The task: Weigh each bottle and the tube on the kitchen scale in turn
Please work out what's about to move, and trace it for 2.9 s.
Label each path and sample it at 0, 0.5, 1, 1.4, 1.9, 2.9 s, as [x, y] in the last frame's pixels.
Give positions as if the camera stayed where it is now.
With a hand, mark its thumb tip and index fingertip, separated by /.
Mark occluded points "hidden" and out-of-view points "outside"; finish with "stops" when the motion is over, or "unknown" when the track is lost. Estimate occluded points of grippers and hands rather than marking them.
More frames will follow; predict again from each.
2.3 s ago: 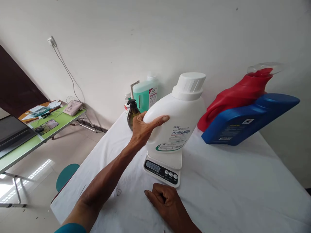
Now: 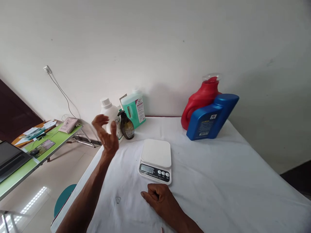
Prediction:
blue motor oil bottle: [210, 119] [213, 119] [216, 120] [195, 120] [156, 134] [159, 136]
right hand: [145, 193]/[159, 199] [144, 196]/[159, 201] [145, 196]/[160, 202] [145, 195]/[160, 202] [145, 195]/[159, 202] [147, 206]/[165, 212]

